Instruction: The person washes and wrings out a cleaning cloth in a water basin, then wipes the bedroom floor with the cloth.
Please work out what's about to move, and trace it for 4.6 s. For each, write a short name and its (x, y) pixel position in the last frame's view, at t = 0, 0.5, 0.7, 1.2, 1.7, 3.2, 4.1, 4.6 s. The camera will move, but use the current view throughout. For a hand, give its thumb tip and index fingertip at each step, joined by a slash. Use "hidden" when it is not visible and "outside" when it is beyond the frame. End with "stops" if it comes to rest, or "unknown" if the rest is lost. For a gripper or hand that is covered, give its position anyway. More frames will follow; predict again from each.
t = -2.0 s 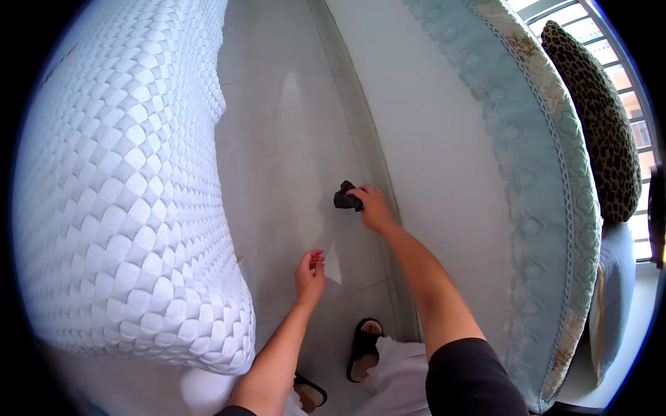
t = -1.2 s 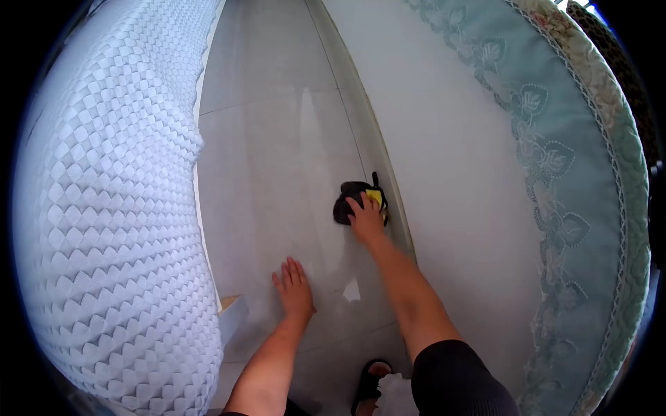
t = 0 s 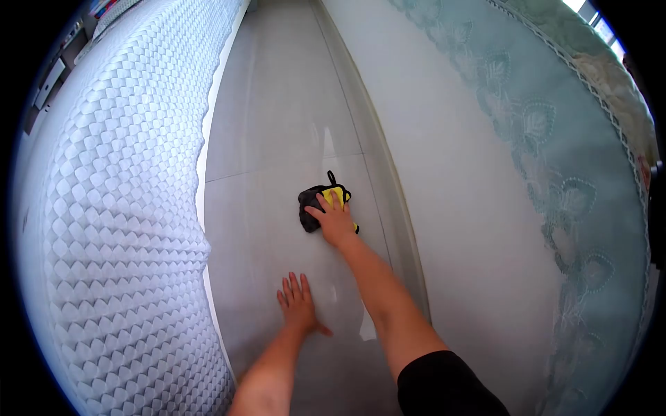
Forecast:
black and yellow cleaning cloth: (325, 206) (372, 233) (379, 299) (391, 310) (396, 328) (255, 322) (265, 353) (287, 372)
left hand: (330, 334)/(298, 276) (331, 333)/(299, 275) (330, 333)/(299, 275) (330, 336)/(304, 291) (321, 376)/(322, 359) (282, 410)/(272, 394) stops
right hand: (325, 223)/(307, 208) (366, 250)/(360, 233) (375, 311)/(366, 298) (390, 325)/(381, 311) (389, 340)/(393, 325) (258, 334)/(249, 317) (277, 364)/(260, 358) (294, 376)/(276, 372)

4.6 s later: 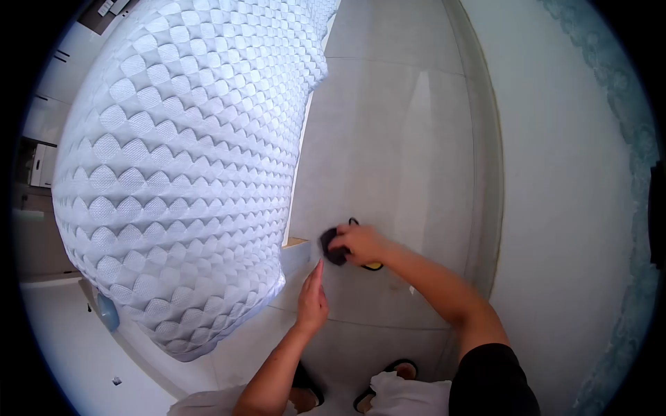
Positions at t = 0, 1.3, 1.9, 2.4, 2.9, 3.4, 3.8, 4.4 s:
black and yellow cleaning cloth: (341, 245) (356, 274) (370, 270) (402, 287) (430, 322) (437, 342) (442, 291) (407, 265)
left hand: (318, 290)/(320, 262) (319, 285)/(325, 262) (325, 280)/(334, 258) (365, 278)/(385, 259) (406, 289)/(432, 282) (385, 317)/(410, 308) (347, 314)/(371, 302) (322, 313)/(341, 300)
right hand: (347, 252)/(330, 242) (364, 287)/(345, 275) (379, 284)/(360, 271) (410, 302)/(398, 287) (427, 339)/(432, 319) (412, 342)/(442, 332) (423, 299)/(439, 280) (398, 284)/(399, 261)

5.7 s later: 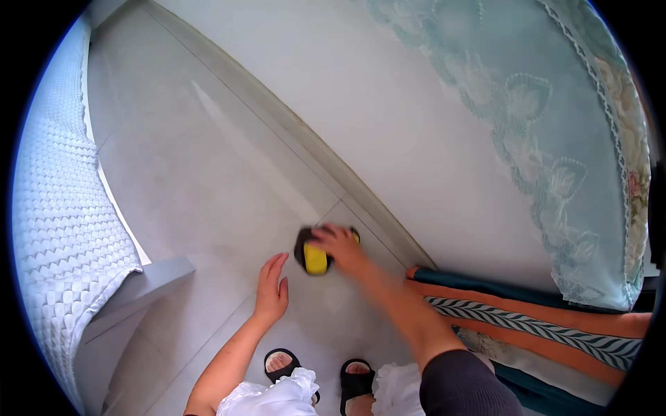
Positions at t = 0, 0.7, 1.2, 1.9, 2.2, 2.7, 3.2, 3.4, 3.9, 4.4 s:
black and yellow cleaning cloth: (321, 249) (303, 215) (232, 242) (222, 286) (205, 302) (213, 270) (215, 289) (244, 276) (291, 246) (270, 227)
left hand: (282, 281)/(286, 256) (244, 289)/(240, 263) (216, 311)/(206, 288) (198, 327)/(184, 305) (199, 332)/(185, 312) (196, 336)/(182, 317) (203, 331)/(189, 311) (211, 326)/(200, 304) (230, 324)/(228, 301) (258, 298)/(246, 273)
right hand: (335, 251)/(311, 244) (307, 234)/(303, 210) (242, 251)/(224, 239) (226, 296)/(208, 286) (211, 310)/(197, 308) (216, 282)/(196, 273) (225, 313)/(209, 302) (253, 284)/(240, 290) (300, 253)/(280, 251) (278, 233)/(256, 226)

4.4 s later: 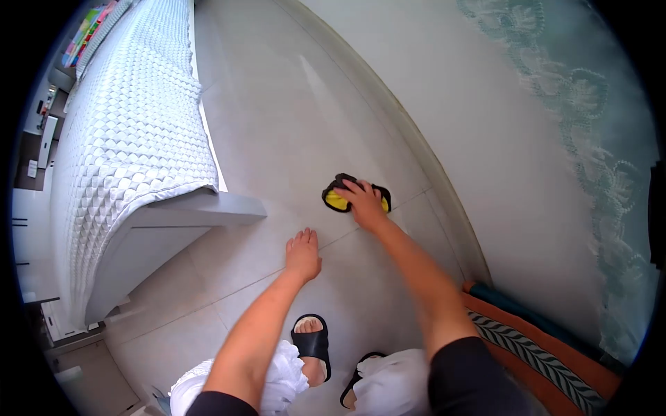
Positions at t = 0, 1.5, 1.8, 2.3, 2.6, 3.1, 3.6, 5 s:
black and yellow cleaning cloth: (351, 196) (401, 269) (369, 186) (434, 279) (376, 300) (391, 313) (434, 361) (372, 393)
left hand: (316, 257)/(314, 231) (341, 268)/(343, 240) (320, 237)/(320, 208) (350, 257)/(362, 233) (357, 275)/(373, 255) (353, 298)/(375, 286) (366, 344)/(387, 338) (361, 387)/(383, 387)
right hand: (356, 204)/(338, 191) (407, 275)/(391, 263) (373, 198)/(358, 182) (432, 294)/(438, 273) (375, 320)/(375, 300) (384, 323)/(391, 303) (425, 369)/(441, 360) (363, 401)/(381, 395)

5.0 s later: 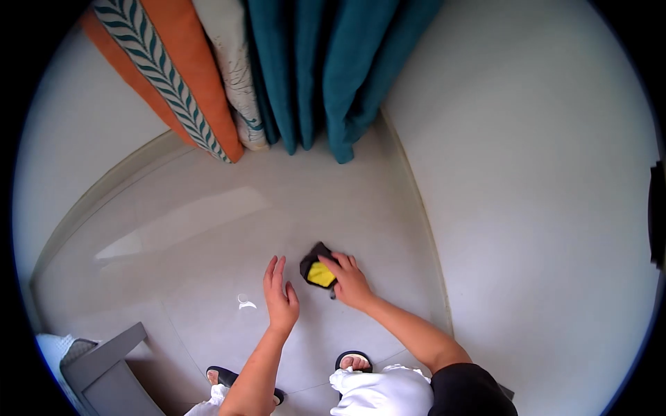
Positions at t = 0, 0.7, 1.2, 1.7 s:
black and yellow cleaning cloth: (322, 269) (306, 204) (267, 190) (235, 195)
left hand: (285, 286)/(283, 258) (264, 287)/(259, 261) (231, 299)/(218, 275) unknown
right hand: (338, 282)/(325, 257) (304, 225)/(294, 210) (266, 208)/(258, 192) (234, 207)/(225, 192)

